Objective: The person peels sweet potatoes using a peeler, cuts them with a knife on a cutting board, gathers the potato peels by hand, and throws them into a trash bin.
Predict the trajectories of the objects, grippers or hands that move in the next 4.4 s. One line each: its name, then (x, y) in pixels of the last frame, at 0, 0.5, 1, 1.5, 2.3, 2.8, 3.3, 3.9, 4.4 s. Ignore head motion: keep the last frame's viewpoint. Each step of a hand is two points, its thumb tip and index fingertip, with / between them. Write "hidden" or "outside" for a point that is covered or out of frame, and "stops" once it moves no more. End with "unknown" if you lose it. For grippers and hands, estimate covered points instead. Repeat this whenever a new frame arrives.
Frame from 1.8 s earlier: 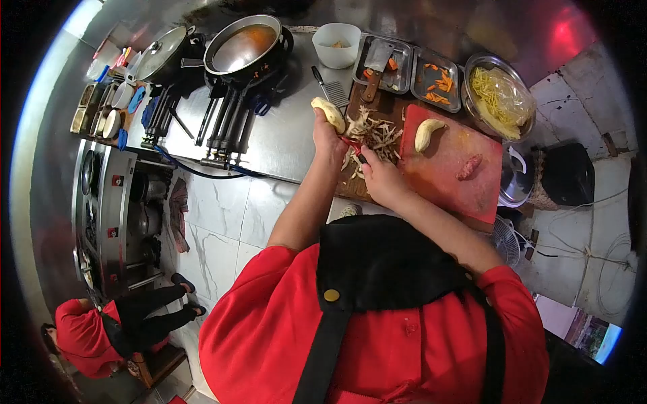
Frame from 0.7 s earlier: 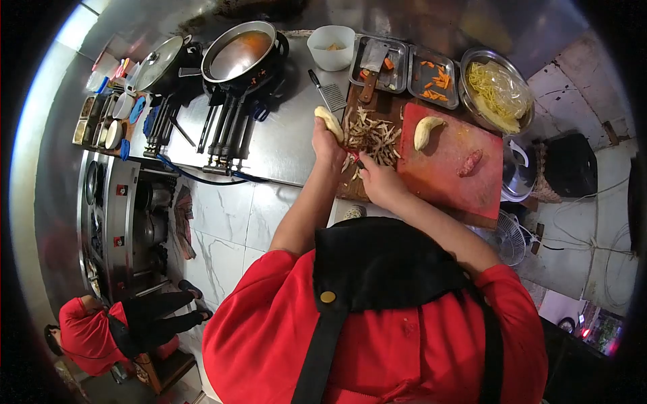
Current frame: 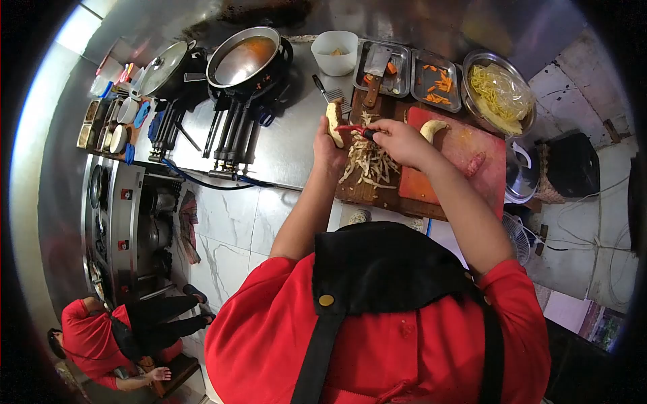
partly peeled sweet potato: (334, 121) (328, 124) (339, 128) (332, 119) (336, 120) (334, 111) (339, 118) (340, 117) (351, 125)
red peeler with black handle: (362, 130) (352, 147) (360, 131) (364, 154) (365, 154) (359, 139) (369, 122) (369, 155) (367, 116)
left hand: (322, 117)/(338, 114) (316, 122)/(334, 116) (329, 124)/(345, 117) (314, 116)/(332, 113) (320, 119)/(338, 112) (324, 109)/(342, 104) (323, 115)/(342, 108) (325, 114)/(347, 107) (339, 111)/(358, 104)
right hand: (375, 137)/(372, 129) (363, 164)/(364, 151) (370, 144)/(370, 131) (376, 165)/(375, 152) (374, 171)/(374, 155) (366, 154)/(366, 138) (378, 142)/(380, 129) (377, 174)/(377, 156) (375, 135)/(378, 116)

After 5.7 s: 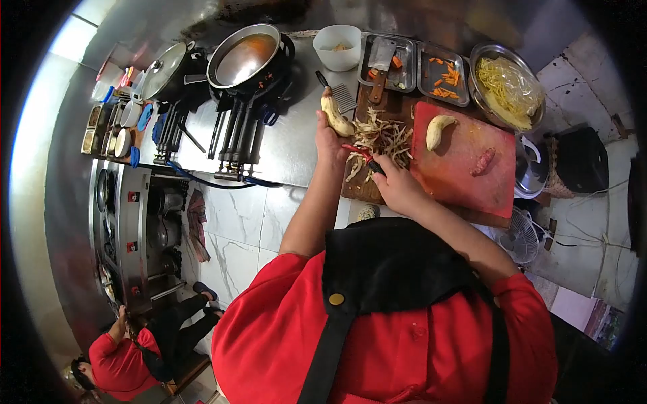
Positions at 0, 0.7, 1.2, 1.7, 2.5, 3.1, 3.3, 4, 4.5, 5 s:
red peeler with black handle: (366, 157) (364, 157) (373, 113) (366, 157) (365, 140) (369, 127) (362, 146) (360, 146) (369, 120) (369, 132)
left hand: (316, 112)/(335, 108) (315, 118)/(335, 110) (329, 113)/(348, 107) (324, 123)/(341, 115) (326, 110)/(345, 105) (328, 111)/(346, 105) (318, 112)/(337, 106) (318, 106)/(332, 110) (323, 101)/(335, 98) (316, 104)/(332, 100)
right hand: (377, 175)/(377, 158) (374, 170)/(375, 157) (384, 127)/(386, 117) (377, 175)/(380, 161) (377, 160)/(378, 140) (378, 142)/(383, 128) (371, 168)/(374, 149) (368, 166)/(371, 146) (377, 141)/(382, 120) (375, 153)/(380, 132)

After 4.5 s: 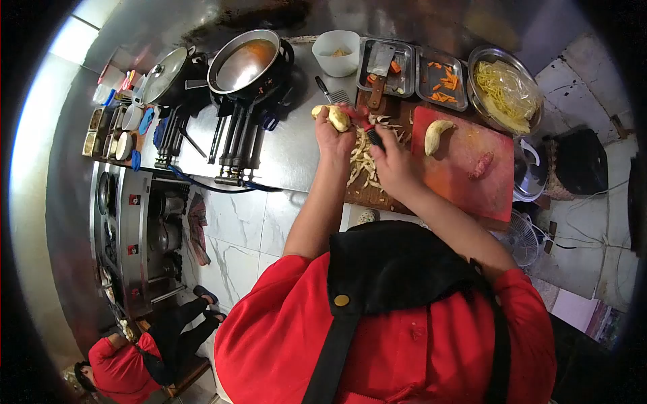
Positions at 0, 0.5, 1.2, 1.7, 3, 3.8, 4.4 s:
partly peeled sweet potato: (333, 115) (330, 116) (363, 158) (362, 143) (339, 120) (324, 113) (333, 109)
red peeler with black handle: (367, 126) (367, 138) (380, 142) (382, 130) (378, 143) (380, 152) (366, 151)
left hand: (322, 107)/(334, 104) (315, 110)/(331, 107) (360, 160)/(361, 154) (338, 125)/(352, 128) (314, 113)/(336, 111) (313, 113)/(324, 109) (344, 107)/(341, 105)
right hand: (375, 147)/(379, 126) (373, 159)/(378, 138) (385, 169)/(392, 153) (370, 161)/(378, 146) (387, 159)/(391, 139) (387, 170)/(387, 155) (376, 168)/(376, 145)

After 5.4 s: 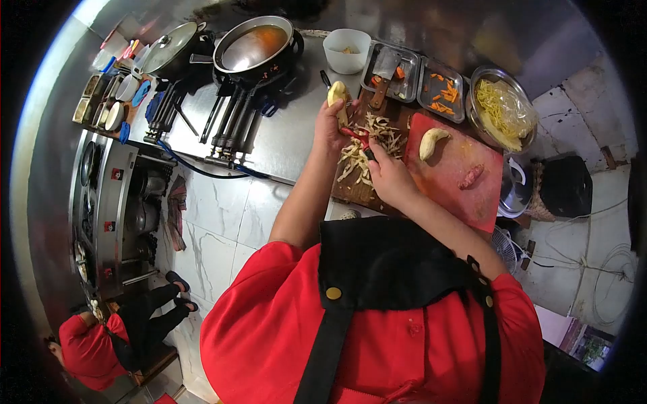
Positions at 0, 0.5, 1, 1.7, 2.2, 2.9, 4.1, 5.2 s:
red peeler with black handle: (363, 141) (371, 135) (357, 146) (361, 126) (372, 132) (362, 142) (361, 153) (366, 140)
left hand: (342, 100)/(342, 93) (325, 104)/(338, 99) (323, 95)/(333, 94) (334, 98)/(350, 95) (321, 98)/(333, 94) (314, 99)/(335, 97) (329, 104)/(346, 107) (318, 93)/(341, 89)
right hand: (372, 162)/(372, 140) (379, 154)/(381, 133) (365, 167)/(367, 146) (369, 149)/(373, 127) (377, 152)/(381, 136) (373, 153)/(378, 136) (370, 174)/(370, 154) (371, 158)/(374, 137)

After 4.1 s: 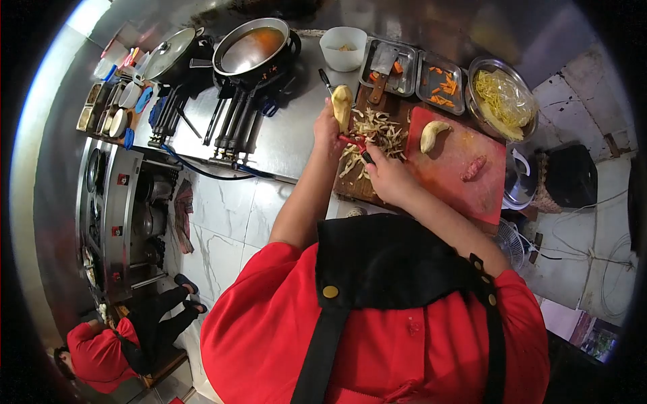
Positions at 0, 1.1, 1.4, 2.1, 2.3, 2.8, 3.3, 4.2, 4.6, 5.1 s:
partly peeled sweet potato: (342, 105) (333, 91) (326, 88) (327, 85) (336, 80) (332, 84) (336, 84) (344, 94) stops
red peeler with black handle: (360, 147) (364, 134) (364, 137) (367, 129) (361, 115) (364, 136) (362, 137) (367, 135) (372, 122) (362, 134)
left hand: (327, 101)/(344, 103) (315, 90)/(338, 85) (309, 86)/(331, 79) (309, 84)/(333, 77) (322, 81)/(345, 76) (316, 81)/(338, 78) (325, 76)/(336, 71) (334, 90)/(341, 92) (330, 89)/(345, 86) (334, 90)/(342, 83)
right hand: (369, 167)/(369, 147) (370, 151)/(372, 131) (372, 152)/(373, 133) (372, 142)/(373, 127) (366, 137)/(374, 119) (372, 150)/(372, 137) (369, 150)/(371, 131) (373, 154)/(375, 136) (381, 140)/(382, 125) (369, 155)/(372, 137)

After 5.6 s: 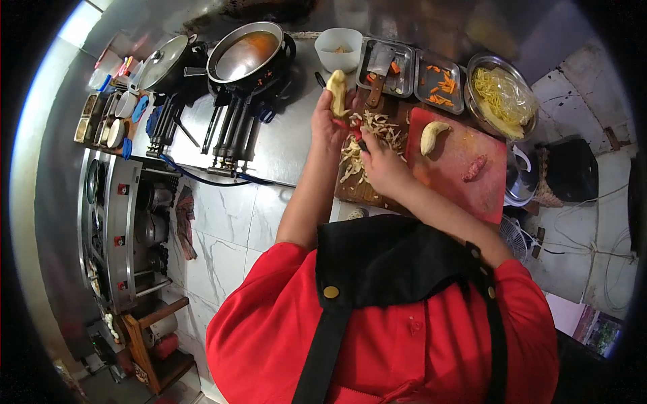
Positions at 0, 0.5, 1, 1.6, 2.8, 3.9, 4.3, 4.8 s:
partly peeled sweet potato: (337, 92) (336, 91) (336, 95) (333, 93) (329, 96) (339, 107) (338, 102) (341, 100)
red peeler with black handle: (358, 135) (358, 121) (359, 122) (369, 119) (372, 130) (365, 147) (363, 143) (365, 138)
left hand: (330, 91)/(344, 85) (323, 92)/(342, 84) (319, 93)/(339, 85) (317, 91)/(343, 84) (313, 95)/(334, 86) (330, 104)/(339, 99) (331, 96)/(341, 91) (333, 94)/(342, 90)
right hand: (362, 153)/(365, 132) (364, 142)/(369, 124) (366, 142)/(374, 121) (374, 139)/(378, 123) (377, 148)/(381, 132) (370, 167)/(372, 153) (369, 164)/(371, 147) (373, 156)/(378, 134)

